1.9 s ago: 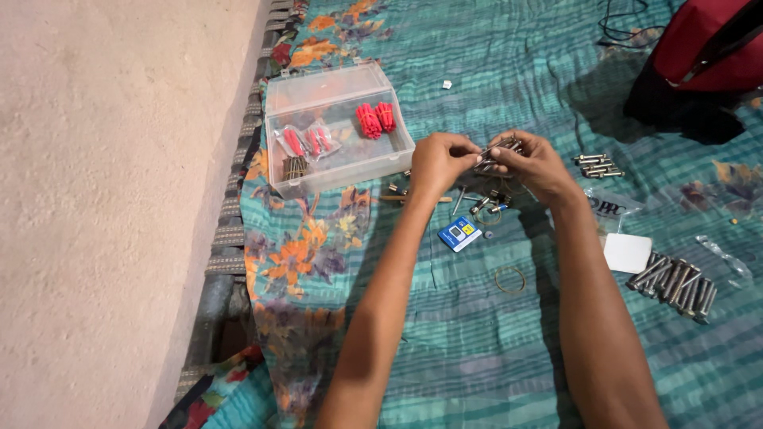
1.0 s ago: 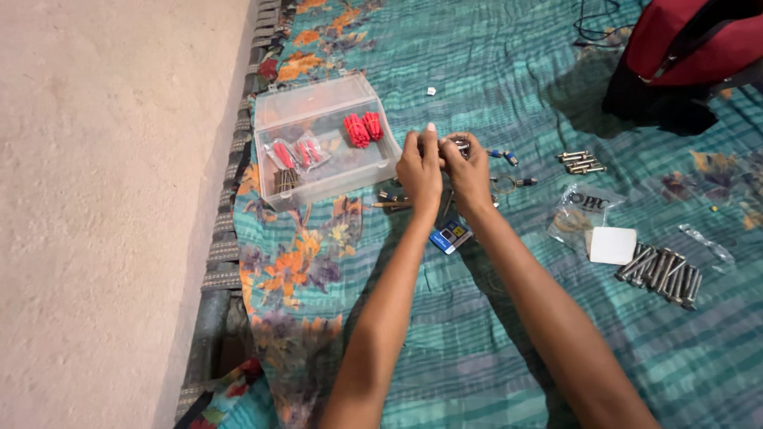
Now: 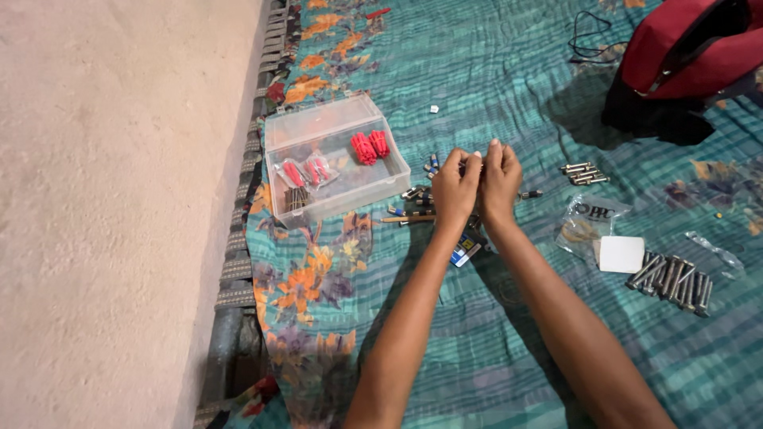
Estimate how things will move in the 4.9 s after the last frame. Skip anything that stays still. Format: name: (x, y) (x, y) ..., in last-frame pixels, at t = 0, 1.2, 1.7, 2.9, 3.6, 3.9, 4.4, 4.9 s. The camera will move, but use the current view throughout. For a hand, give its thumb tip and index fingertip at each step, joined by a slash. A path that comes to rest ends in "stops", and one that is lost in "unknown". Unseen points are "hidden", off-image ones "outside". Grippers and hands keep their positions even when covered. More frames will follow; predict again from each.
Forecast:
bunch of long metal screws: (479, 174) (473, 165) (457, 172) (436, 168) (455, 184) (441, 174) (448, 166) (460, 166)
single long metal screw: hidden hidden hidden (472, 190) (476, 159) (456, 158) hidden hidden
left hand: (477, 153)/(473, 165) (458, 142)/(455, 157) (439, 142)/(440, 160) (422, 144)/(421, 164) (456, 152)/(455, 159) (435, 142)/(435, 147) (441, 142)/(435, 152) (449, 136)/(452, 155)
right hand: (496, 143)/(490, 163) (499, 134)/(477, 158) (471, 142)/(459, 165) (480, 201)/(493, 191) (476, 145)/(485, 147) (470, 143)/(478, 138) (454, 138)/(461, 159) (469, 132)/(470, 151)

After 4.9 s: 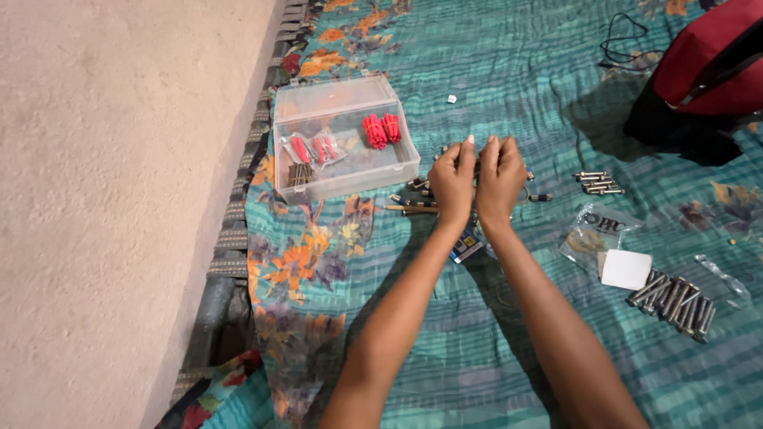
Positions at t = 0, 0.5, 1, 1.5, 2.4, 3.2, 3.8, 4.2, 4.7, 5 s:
bunch of long metal screws: (477, 170) (463, 168) (468, 185) (466, 183) (474, 188) (470, 193) (467, 188) (464, 186) (465, 186) (447, 177)
thin rubber band: hidden hidden hidden (501, 139) (489, 147) (489, 159) (500, 153) (506, 146) (502, 153) (472, 163)
left hand: (470, 138)/(470, 158) (464, 137)/(464, 152) (480, 158)/(490, 170) (476, 154)/(467, 172) (483, 161)/(473, 176) (482, 170)/(475, 175) (481, 163)/(464, 178) (479, 159)/(461, 177) (477, 163)/(466, 177) (458, 150)/(447, 165)
right hand: (492, 137)/(489, 156) (539, 118)/(518, 147) (514, 123)/(504, 161) (516, 134)/(527, 103) (493, 146)/(505, 113) (493, 143)/(485, 138) (524, 122)/(503, 123) (524, 122)/(504, 121) (523, 123)/(505, 119) (482, 156)/(483, 161)

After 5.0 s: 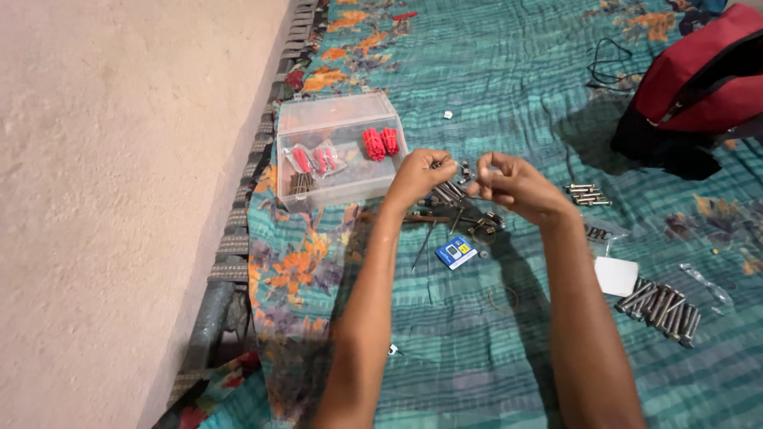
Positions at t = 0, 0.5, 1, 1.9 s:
bunch of long metal screws: (446, 189) (450, 193) (452, 195) (443, 162)
left hand: (457, 164)/(446, 178) (462, 169)/(456, 184) (463, 173)/(459, 184) (432, 132)/(426, 150)
right hand: (479, 170)/(480, 174) (495, 156)/(489, 185) (485, 170)/(477, 181) (461, 183)/(459, 145)

